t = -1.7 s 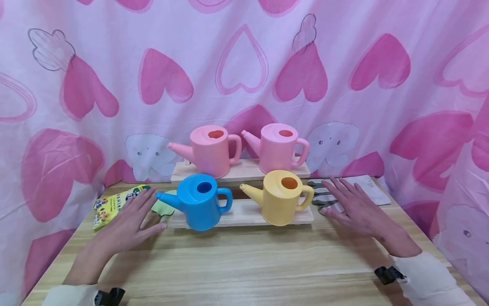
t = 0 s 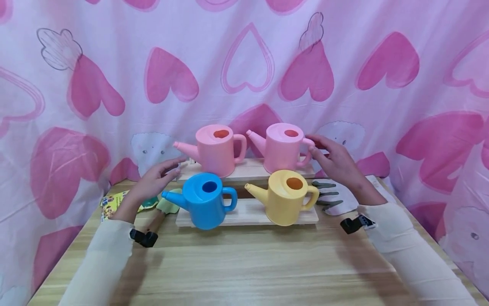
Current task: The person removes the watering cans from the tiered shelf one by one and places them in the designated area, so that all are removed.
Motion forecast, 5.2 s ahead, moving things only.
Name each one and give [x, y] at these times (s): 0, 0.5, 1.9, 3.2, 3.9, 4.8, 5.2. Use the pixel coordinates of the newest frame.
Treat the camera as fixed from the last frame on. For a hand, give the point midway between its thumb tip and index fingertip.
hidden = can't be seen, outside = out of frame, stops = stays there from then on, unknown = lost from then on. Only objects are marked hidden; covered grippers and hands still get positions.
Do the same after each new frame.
light pink watering can: [283, 146] [283, 146] [286, 135] [246, 194] [213, 244] [202, 251] [201, 250]
right hand: [308, 142] [307, 144] [313, 128] [277, 180] [240, 229] [227, 238] [227, 239]

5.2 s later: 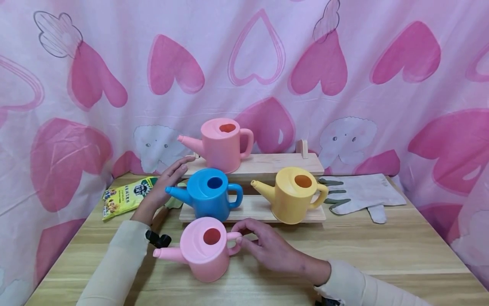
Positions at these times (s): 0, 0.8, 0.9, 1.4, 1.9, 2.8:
right hand: [233, 238] [233, 235] [235, 234] [244, 205] [252, 150] [239, 132]

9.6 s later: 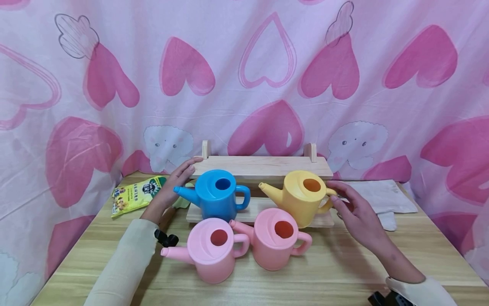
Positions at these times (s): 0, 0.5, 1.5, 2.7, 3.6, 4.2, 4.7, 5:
yellow watering can: [303, 198] [302, 197] [319, 195] [343, 230] [333, 240] stops
right hand: [331, 191] [329, 193] [353, 194] [385, 236] [369, 247] [369, 246] [371, 231] [356, 212]

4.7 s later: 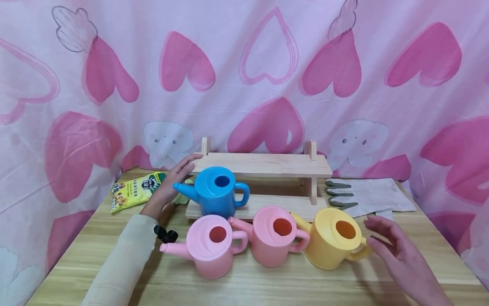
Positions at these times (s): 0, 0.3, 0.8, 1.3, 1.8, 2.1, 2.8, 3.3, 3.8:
blue watering can: [216, 193] [216, 193] [216, 193] [216, 193] [216, 193] [216, 193] [215, 193] [215, 193] [216, 183]
right hand: [369, 230] [355, 210] [320, 179] [269, 180] [244, 188] [235, 189] [234, 191] [235, 191] [239, 180]

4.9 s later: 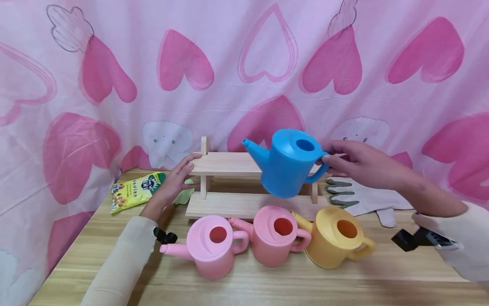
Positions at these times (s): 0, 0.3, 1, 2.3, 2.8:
blue watering can: hidden [317, 166] [363, 180] [376, 223] [376, 223]

